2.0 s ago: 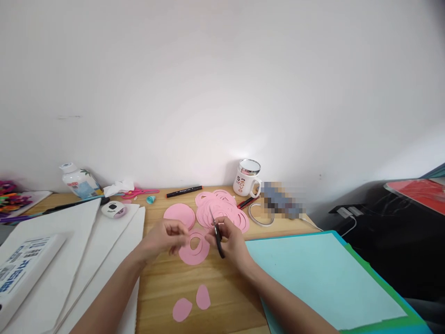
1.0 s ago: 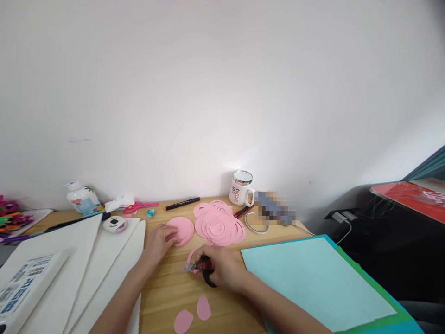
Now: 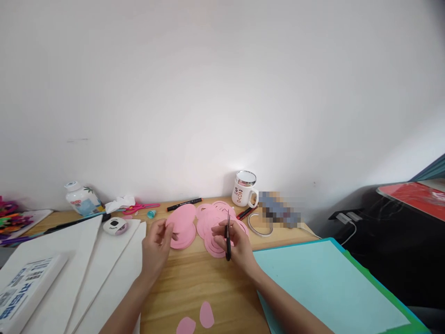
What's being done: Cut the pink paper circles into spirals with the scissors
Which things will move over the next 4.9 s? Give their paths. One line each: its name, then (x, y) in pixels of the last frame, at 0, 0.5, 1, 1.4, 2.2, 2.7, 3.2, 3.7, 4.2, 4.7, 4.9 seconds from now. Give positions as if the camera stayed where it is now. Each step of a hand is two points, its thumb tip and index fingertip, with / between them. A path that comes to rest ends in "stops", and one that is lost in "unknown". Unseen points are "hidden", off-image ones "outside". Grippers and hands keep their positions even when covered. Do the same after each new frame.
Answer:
black-handled scissors: (228, 239) (225, 247) (211, 268) (212, 267) (213, 267) (214, 265) stops
pink paper circle: (181, 220) (203, 237) (182, 227) (187, 237) (188, 239) (191, 237) stops
left hand: (174, 225)/(172, 225) (205, 249)/(198, 267) (191, 235)/(190, 260) (200, 244)/(198, 261) (203, 247)/(198, 268) (203, 249)/(197, 266) (202, 246)/(199, 268) (203, 246)/(199, 266) (201, 244)/(200, 261) (204, 249)/(199, 268) (203, 248)/(198, 269)
right hand: (215, 239)/(221, 227) (209, 247)/(218, 240) (196, 282)/(200, 258) (198, 281)/(205, 262) (197, 277)/(205, 266) (202, 277)/(209, 262) (201, 275)/(207, 260) (203, 273)/(207, 263) (199, 271)/(206, 264) (205, 271)/(210, 262) (206, 269)/(208, 263)

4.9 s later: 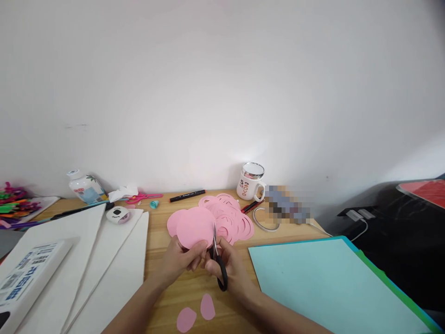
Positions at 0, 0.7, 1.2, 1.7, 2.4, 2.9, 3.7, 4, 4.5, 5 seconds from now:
left hand: (205, 242)/(199, 262) (204, 238)/(197, 258) (204, 244)/(194, 262) (201, 239)/(189, 262) (207, 240)/(196, 259) (205, 240)/(194, 259) (203, 234)/(193, 251) (204, 239)/(191, 257) (203, 238)/(191, 255) (201, 237)/(188, 251)

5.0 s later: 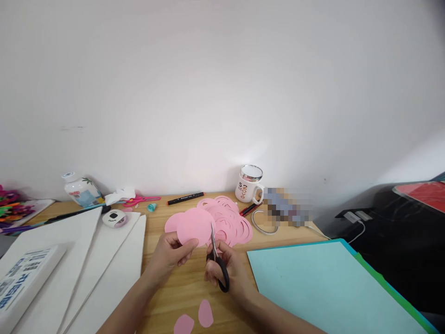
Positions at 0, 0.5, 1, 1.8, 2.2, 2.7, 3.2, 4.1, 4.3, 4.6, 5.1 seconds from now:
left hand: (199, 241)/(186, 256) (203, 242)/(196, 258) (203, 244)/(192, 258) (203, 248)/(187, 260) (200, 245)/(187, 259) (202, 243)/(191, 258) (201, 242)/(188, 256) (203, 242)/(192, 253) (202, 241)/(191, 253) stops

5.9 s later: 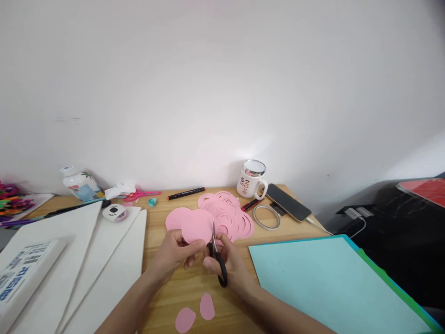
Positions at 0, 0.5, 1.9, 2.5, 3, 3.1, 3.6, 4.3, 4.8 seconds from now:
left hand: (206, 242)/(195, 257) (204, 240)/(195, 249) (201, 237)/(191, 246) (203, 237)/(193, 247) (203, 239)/(191, 251) (202, 239)/(192, 249) stops
right hand: (202, 265)/(211, 249) (203, 259)/(212, 245) (204, 255)/(212, 240) (201, 261)/(206, 245) (202, 263)/(210, 241) (202, 261)/(210, 241) (203, 256)/(209, 240) (202, 264)/(210, 239) (203, 257)/(210, 241)

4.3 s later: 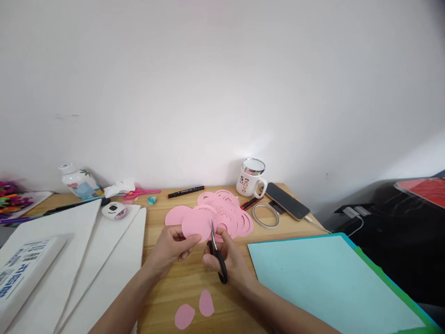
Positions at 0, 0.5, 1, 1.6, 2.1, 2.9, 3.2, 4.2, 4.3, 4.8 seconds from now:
left hand: (202, 237)/(191, 247) (200, 234)/(190, 244) (198, 229)/(189, 241) (203, 237)/(191, 248) (199, 233)/(189, 243) (200, 237)/(190, 247) (199, 237)/(186, 249) (203, 240)/(191, 254) (202, 240)/(192, 251) (204, 238)/(195, 256)
right hand: (201, 261)/(209, 237) (202, 254)/(209, 239) (203, 255)/(207, 238) (201, 258)/(208, 239) (203, 254)/(207, 237) (196, 264)/(203, 241) (196, 261)/(202, 241) (195, 270)/(202, 247) (196, 269)/(202, 247) (195, 269)/(202, 251)

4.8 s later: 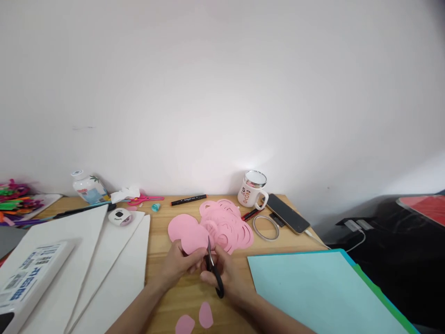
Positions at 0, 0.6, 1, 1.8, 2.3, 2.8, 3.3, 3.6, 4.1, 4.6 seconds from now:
right hand: (199, 281)/(205, 262) (202, 279)/(207, 260) (201, 282)/(207, 263) (203, 281)/(206, 263) (202, 279)/(207, 265) (201, 280)/(207, 266) (202, 279)/(206, 262) (203, 273)/(208, 262) (202, 277)/(207, 259) (203, 270)/(208, 263)

